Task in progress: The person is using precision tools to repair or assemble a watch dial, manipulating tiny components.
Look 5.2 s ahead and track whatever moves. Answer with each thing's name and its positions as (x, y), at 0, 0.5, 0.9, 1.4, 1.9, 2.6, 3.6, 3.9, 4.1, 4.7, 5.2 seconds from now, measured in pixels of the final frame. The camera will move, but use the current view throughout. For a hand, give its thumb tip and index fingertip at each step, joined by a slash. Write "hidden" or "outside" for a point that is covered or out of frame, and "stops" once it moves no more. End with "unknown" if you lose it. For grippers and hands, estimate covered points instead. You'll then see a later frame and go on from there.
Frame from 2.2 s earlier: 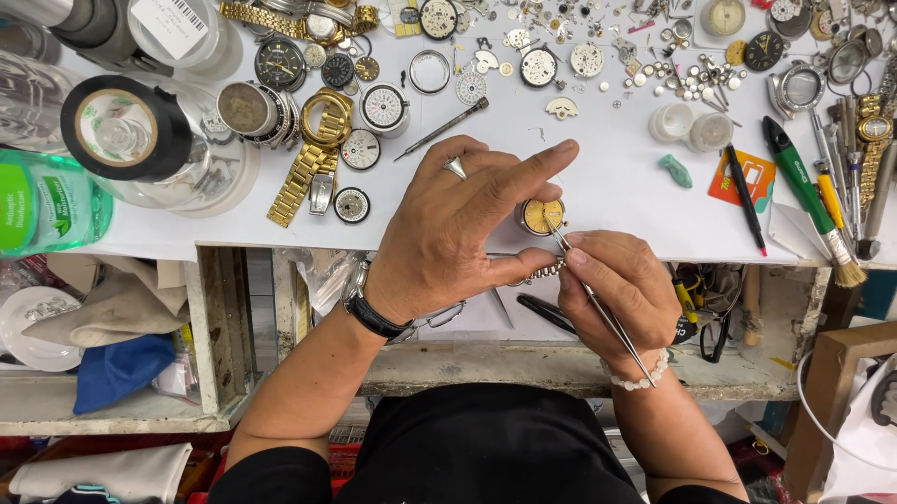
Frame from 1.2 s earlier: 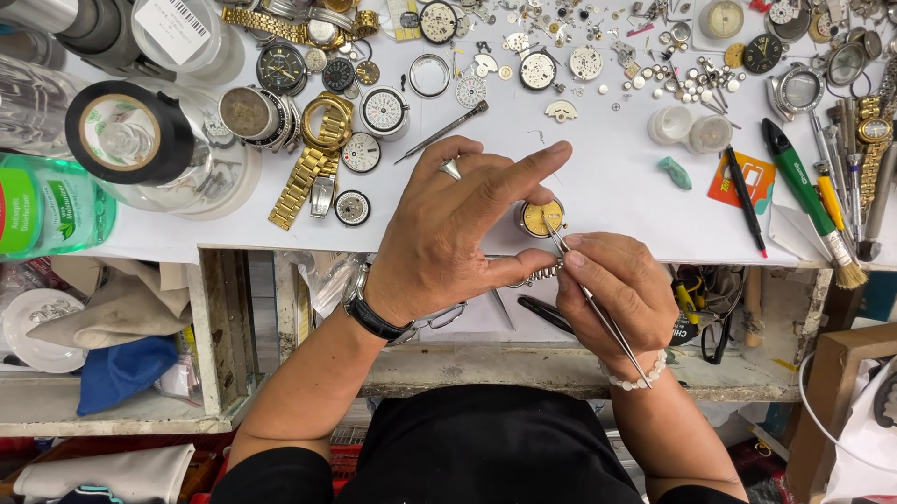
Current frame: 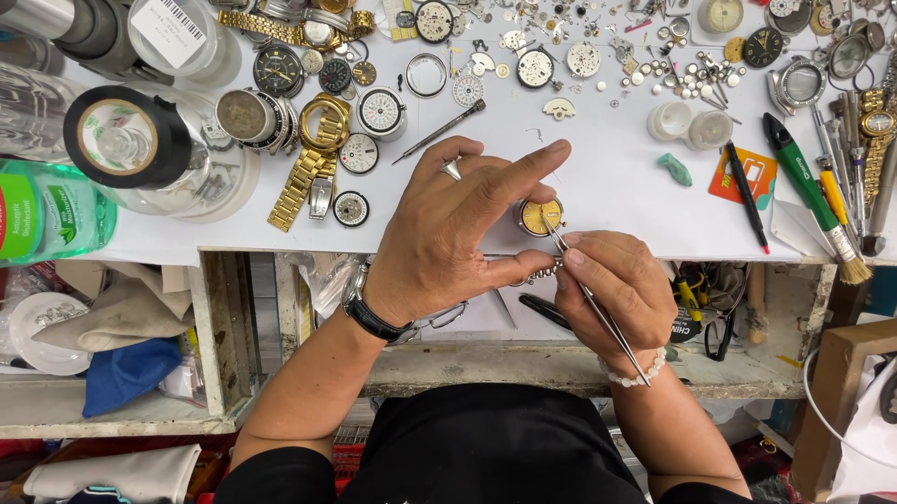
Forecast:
long steel tweezers: (596, 302) (595, 303) (593, 301) (596, 306) (593, 304) (617, 301) (585, 305) stops
left hand: (552, 232)/(555, 156) (557, 246)/(549, 149) (564, 238)/(552, 165) (555, 243)/(557, 225) (552, 238)/(555, 224) (539, 250)/(543, 152) (543, 229)/(523, 192) (551, 236)/(557, 223) (549, 234)/(551, 226) (551, 230)/(547, 224) (550, 239)/(552, 225)
right hand: (566, 260)/(571, 260) (564, 260)/(571, 258) (563, 260)/(570, 257) (563, 259)/(567, 258) (562, 260)/(567, 257) (590, 279)/(601, 251) (560, 268)/(564, 256) stops

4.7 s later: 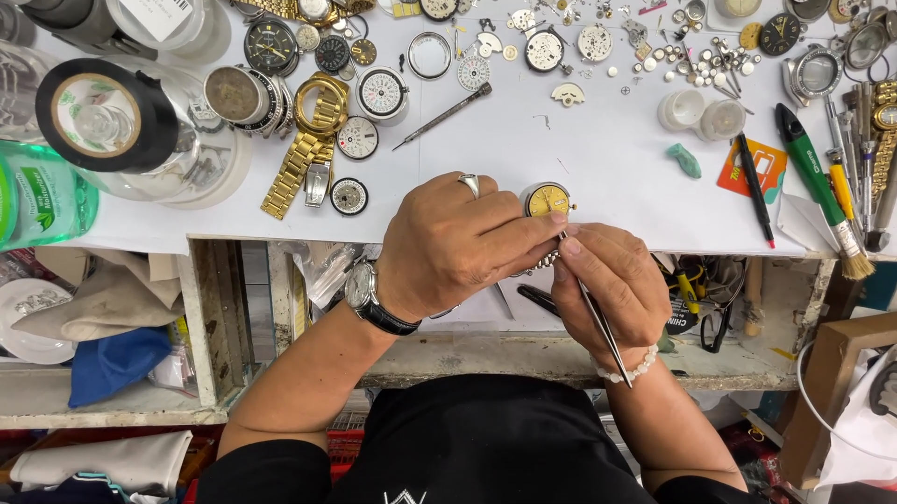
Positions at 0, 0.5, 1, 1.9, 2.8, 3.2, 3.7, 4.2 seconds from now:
long steel tweezers: (590, 301) (593, 302) (599, 299) (657, 288) (670, 263) (625, 259) (627, 262) (598, 299)
gold watch dial with movement: (548, 203) (548, 203) (548, 203) (527, 176) (539, 198) stops
left hand: (561, 223)/(556, 215) (560, 231)/(562, 217) (565, 233)/(563, 211) (528, 203)/(518, 136) (543, 230)/(527, 149) (548, 229)/(528, 154) (549, 230)/(530, 151) (549, 240)/(527, 146)
right hand: (562, 256)/(567, 248) (565, 256)/(568, 250) (569, 259)/(574, 249) (626, 265)/(634, 228) (629, 218)/(640, 203) (589, 220)/(604, 205) (589, 220)/(600, 207) (568, 266)/(574, 263)

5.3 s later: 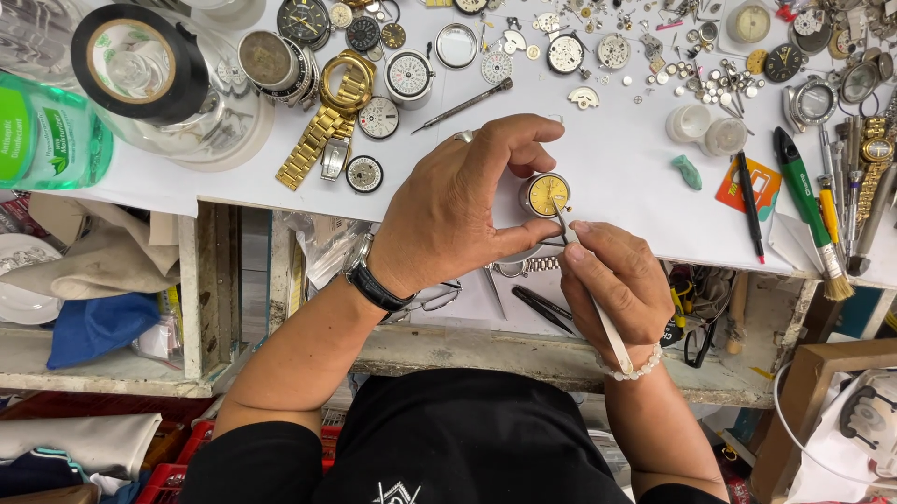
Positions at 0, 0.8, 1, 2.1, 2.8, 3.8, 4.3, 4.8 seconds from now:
long steel tweezers: (593, 287) (593, 287) (595, 289) (679, 246) (675, 246) (594, 285) stops
left hand: (550, 230)/(550, 138) (548, 230)/(551, 138) (549, 230)/(552, 135) (529, 221)/(564, 122) (527, 222)/(565, 124) (554, 223)/(554, 112) stops
right hand: (570, 256)/(575, 252) (569, 256)/(574, 252) (568, 258)/(579, 254) (619, 229)/(626, 211) (611, 225)/(618, 212) (571, 254)/(574, 252) stops

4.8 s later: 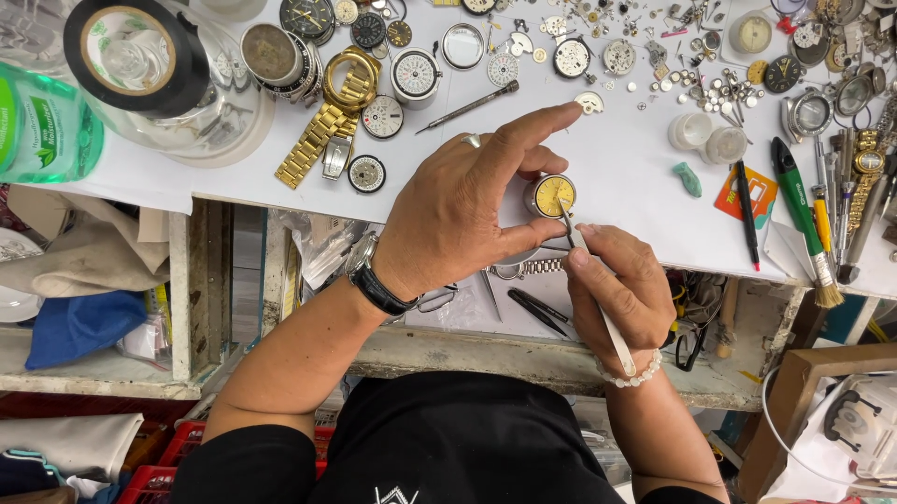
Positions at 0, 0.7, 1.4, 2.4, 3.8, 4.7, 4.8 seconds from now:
long steel tweezers: (598, 290) (596, 291) (608, 297) (592, 289) (619, 239) (619, 222) (621, 222)
left hand: (553, 225)/(566, 118) (557, 223)/(566, 118) (570, 224)/(564, 121) (558, 227)/(562, 114) (556, 227)/(547, 88) (570, 203)/(550, 90) (570, 204)/(550, 89)
right hand: (575, 258)/(579, 256) (574, 257)/(578, 255) (585, 274)/(596, 250) (572, 262)/(580, 251) (579, 210)/(586, 206) (584, 190)/(581, 197) (585, 190)/(582, 197)

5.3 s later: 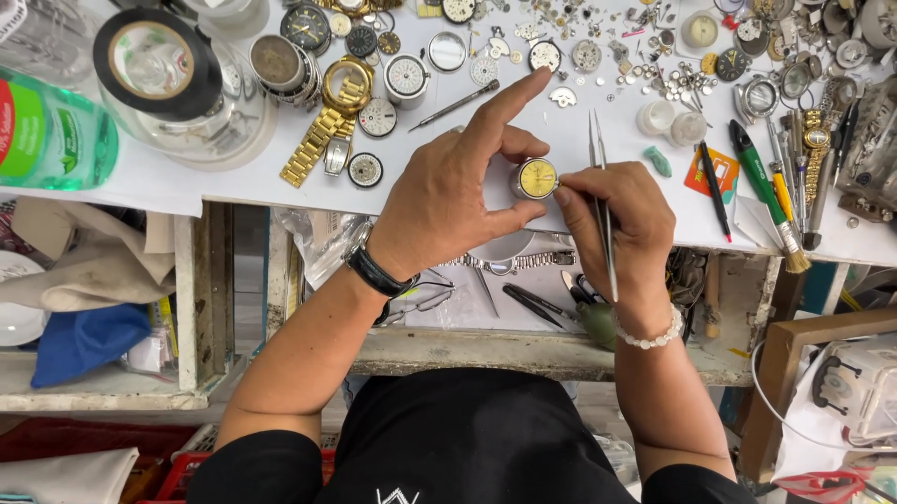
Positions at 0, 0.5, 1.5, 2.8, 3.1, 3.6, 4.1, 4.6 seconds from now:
long steel tweezers: (603, 206) (604, 207) (683, 250) (694, 224) stops
gold watch dial with movement: (537, 178) (540, 176) (542, 178) (534, 187) (546, 187) (576, 250) (606, 314) (602, 310)
cylindrical metal movement holder: (527, 181) (526, 181) (525, 182) (520, 177) (528, 176) (539, 160) stops
left hand: (539, 215)/(538, 82) (548, 205)/(540, 76) (549, 209)/(549, 91) (542, 217)/(536, 87) (551, 217)/(540, 89) (638, 241)/(685, 336) (628, 317)/(660, 330) (612, 314)/(642, 281)
right hand: (562, 188)/(566, 183) (561, 188)/(566, 183) (640, 222)/(647, 188) (561, 193)/(560, 206) (575, 198)/(571, 203) (618, 269)/(602, 310) (647, 315)/(606, 313) (642, 313)/(607, 315)

